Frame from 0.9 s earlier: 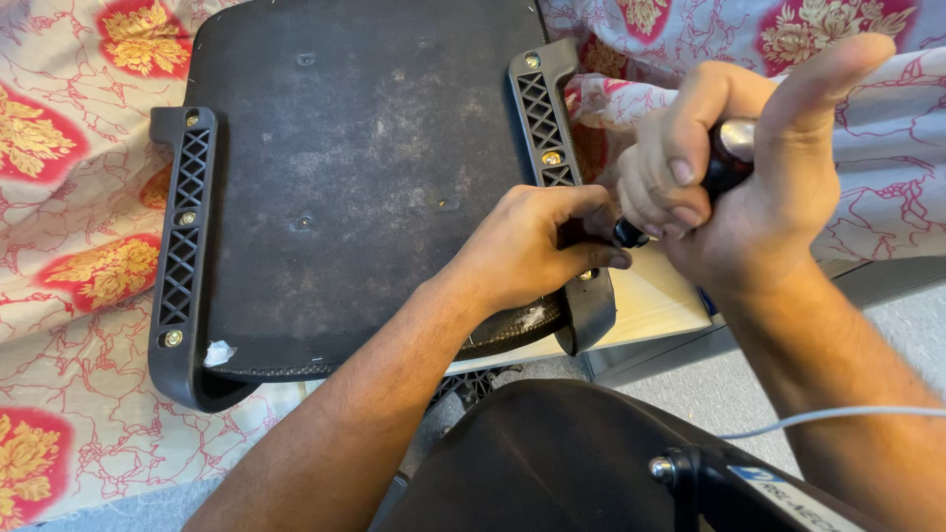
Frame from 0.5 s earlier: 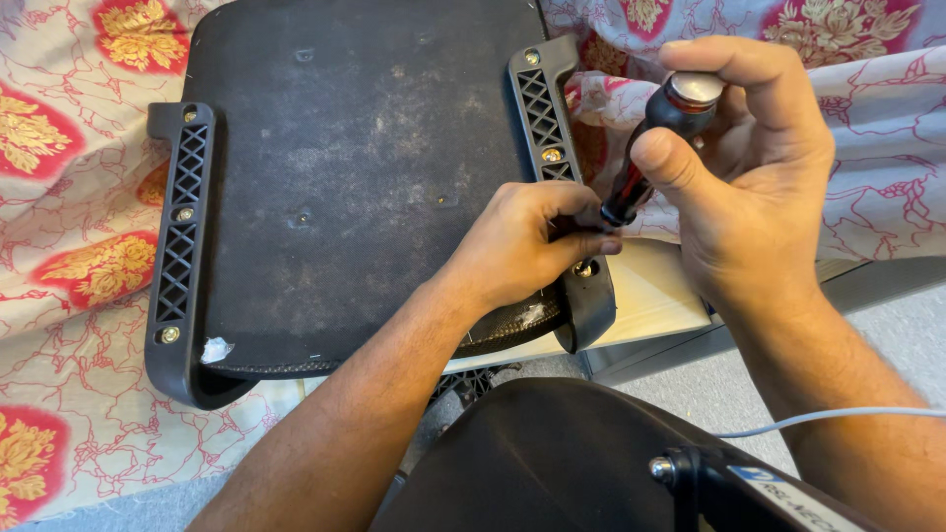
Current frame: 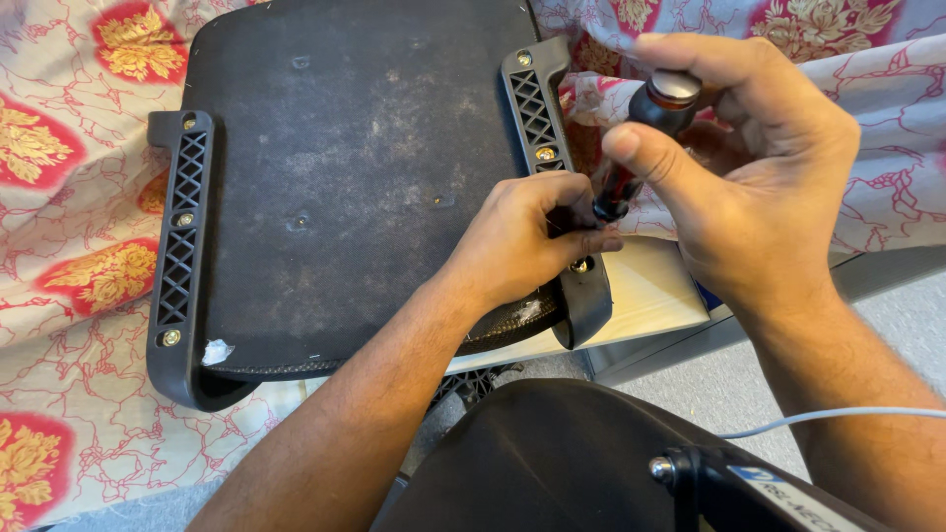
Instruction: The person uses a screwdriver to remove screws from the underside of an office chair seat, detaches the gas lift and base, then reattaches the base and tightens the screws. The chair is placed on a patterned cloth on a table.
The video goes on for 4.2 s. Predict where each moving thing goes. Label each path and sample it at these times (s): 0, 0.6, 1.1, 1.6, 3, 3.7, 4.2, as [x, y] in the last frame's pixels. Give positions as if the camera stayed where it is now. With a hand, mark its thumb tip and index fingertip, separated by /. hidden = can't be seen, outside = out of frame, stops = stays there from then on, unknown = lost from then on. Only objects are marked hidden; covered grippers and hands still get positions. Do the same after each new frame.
red and black screwdriver: [627, 168] [630, 156] [627, 156] [632, 152] [642, 164] [648, 167] [646, 157]
left hand: [615, 248]/[592, 226] [610, 240]/[604, 222] [613, 242]/[589, 226] [608, 233]/[598, 219] [566, 264]/[578, 243] [561, 268]/[573, 250] [566, 269]/[574, 251]
right hand: [611, 136]/[654, 52] [661, 133]/[695, 61] [618, 131]/[676, 54] [637, 125]/[702, 38] [645, 126]/[714, 26] [646, 130]/[702, 44] [671, 124]/[715, 52]

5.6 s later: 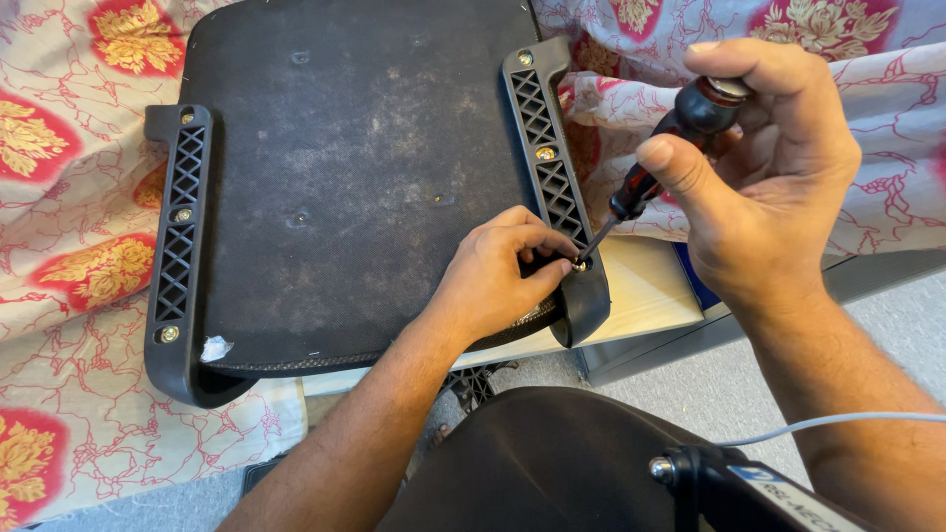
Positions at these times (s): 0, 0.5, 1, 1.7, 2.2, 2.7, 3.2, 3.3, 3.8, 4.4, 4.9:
red and black screwdriver: [653, 168] [648, 163] [651, 162] [632, 157] [650, 158] [648, 163] [652, 156] [660, 157] [661, 159] [651, 163] [650, 160]
right hand: [640, 132]/[701, 55] [667, 136]/[719, 50] [681, 136]/[718, 61] [649, 127]/[707, 38] [682, 119]/[711, 49] [656, 121]/[698, 55] [669, 117]/[735, 46] [695, 126]/[741, 53] [675, 115]/[725, 41] [655, 121]/[718, 38] [665, 118]/[737, 49]

